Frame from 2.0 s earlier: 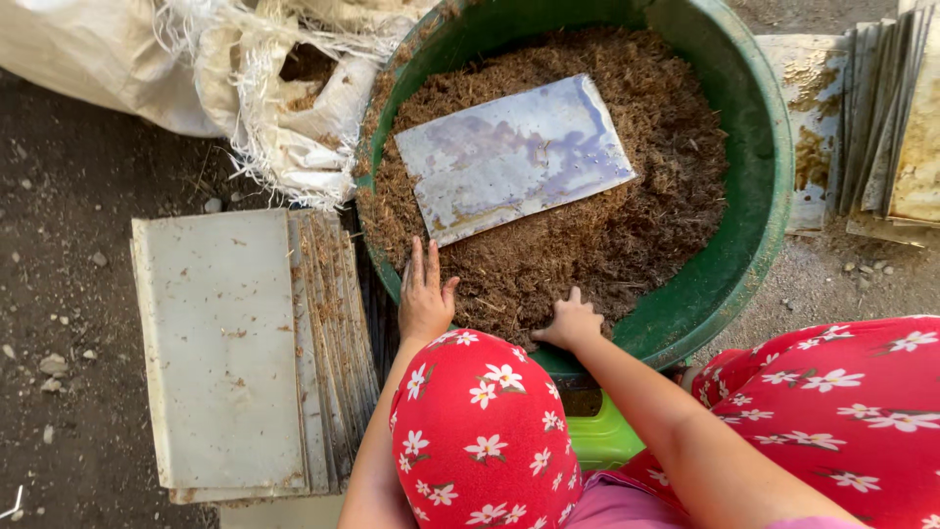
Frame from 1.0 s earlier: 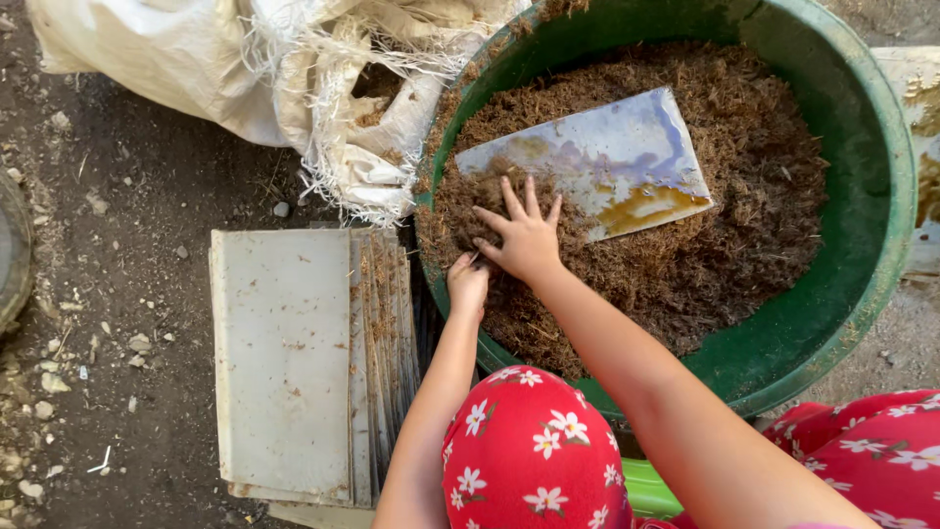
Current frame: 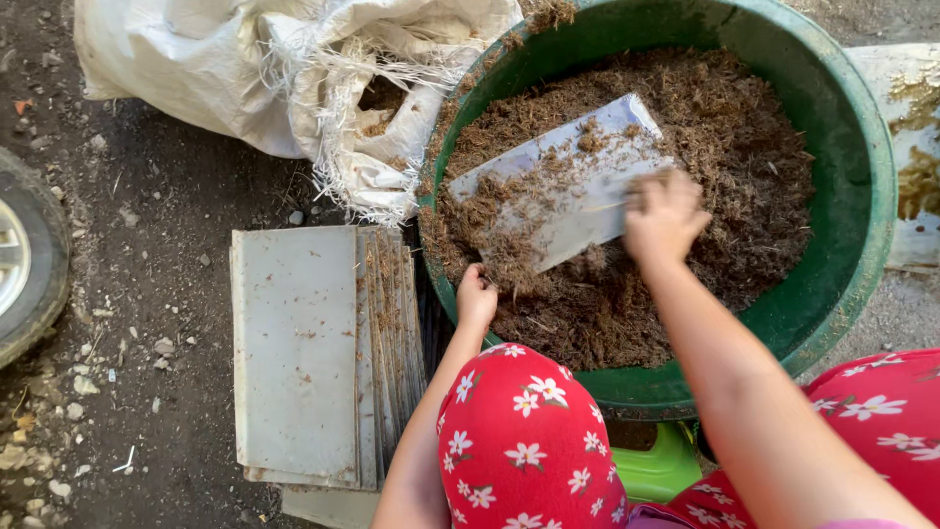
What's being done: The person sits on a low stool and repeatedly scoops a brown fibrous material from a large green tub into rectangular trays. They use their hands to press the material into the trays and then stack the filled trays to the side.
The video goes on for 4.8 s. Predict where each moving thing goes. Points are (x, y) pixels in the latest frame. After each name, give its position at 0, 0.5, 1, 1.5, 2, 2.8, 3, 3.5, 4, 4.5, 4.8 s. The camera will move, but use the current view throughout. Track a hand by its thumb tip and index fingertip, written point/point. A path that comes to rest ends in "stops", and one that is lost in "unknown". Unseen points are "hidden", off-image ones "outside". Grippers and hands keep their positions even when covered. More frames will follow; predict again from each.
handful of brown fiber: (654, 194) (587, 276) (587, 271) (538, 210) (563, 155) (574, 140) (660, 119) (551, 231) (693, 163) (514, 187) (677, 129)
left hand: (494, 282)/(487, 263) (488, 275)/(480, 247) (506, 277)/(484, 248) (520, 293)/(510, 272) (513, 302)/(516, 280) (512, 301)/(514, 282) (512, 302)/(513, 283) (508, 291)/(511, 273) (507, 299)/(512, 279) (497, 303)/(504, 282) (495, 304)/(500, 280)
right hand: (636, 203)/(644, 186) (559, 304)/(612, 272) (575, 305)/(591, 275) (511, 264)/(506, 224) (554, 183)/(546, 159) (567, 149)/(559, 146) (644, 126)/(652, 107) (545, 248)/(545, 213) (655, 157)/(696, 125) (507, 210)/(493, 168) (644, 137)/(658, 106)

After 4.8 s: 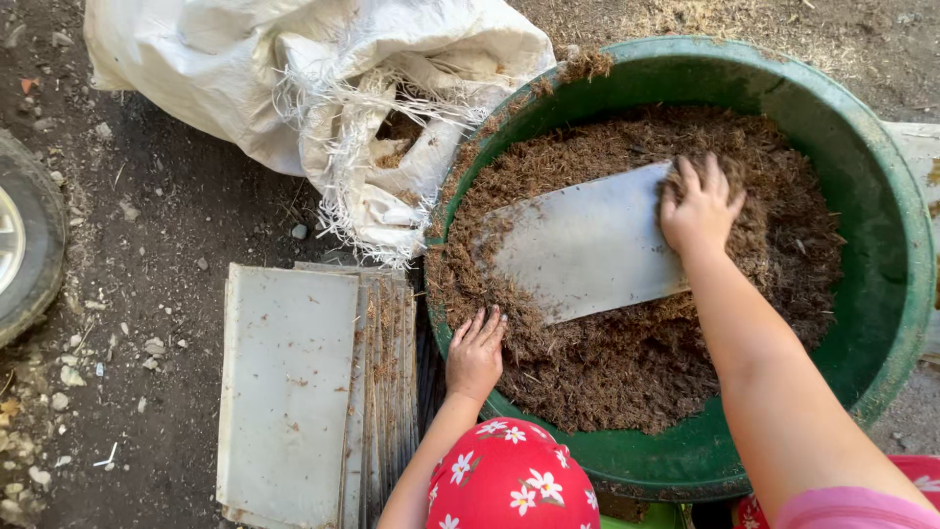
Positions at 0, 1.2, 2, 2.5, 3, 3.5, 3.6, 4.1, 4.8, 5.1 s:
rectangular translucent plastic sheet: (585, 245) (618, 229) (613, 231) (619, 242) stops
handful of brown fiber: (702, 184) hidden hidden (627, 333) (554, 246) (566, 154) (553, 181) (552, 185) (535, 239) (682, 232)
left hand: (496, 341)/(503, 317) (518, 316)/(517, 290) (523, 318)/(503, 286) (527, 317)/(509, 285) (555, 322)/(528, 293) (554, 333)/(530, 307) (554, 335)/(532, 311) (539, 340)/(521, 313) (534, 330)/(520, 286) (513, 329)/(510, 274)
right hand: (667, 187)/(686, 156) (726, 294)/(711, 283) (718, 278)/(734, 281) (617, 358)/(625, 319) (532, 284)/(515, 258) (547, 171)/(554, 152) (541, 204)/(542, 187) (530, 197)/(530, 184) (494, 249)/(497, 221) (640, 249)/(660, 224)

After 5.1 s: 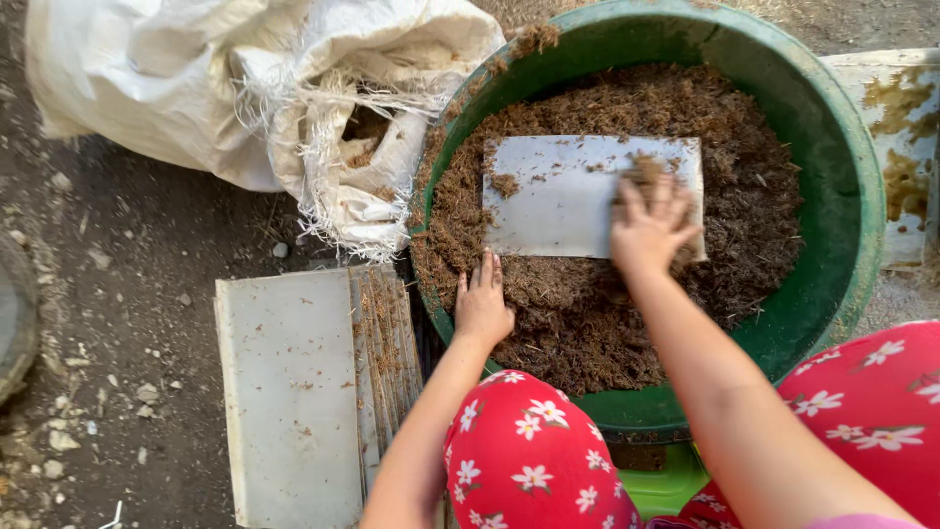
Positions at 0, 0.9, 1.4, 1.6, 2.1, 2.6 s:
rectangular translucent plastic sheet: (592, 197) (575, 144) (569, 171) (580, 174) stops
left hand: (504, 307)/(492, 255) (458, 115)/(453, 93) (427, 190)/(440, 177) (448, 237)/(444, 212) (530, 220)/(503, 226) (526, 244)/(507, 256)
right hand: (612, 210)/(626, 183) (683, 180)/(668, 178) (713, 189)/(701, 187) (674, 251)/(697, 239) (564, 346)/(607, 305) (549, 367)/(571, 307)

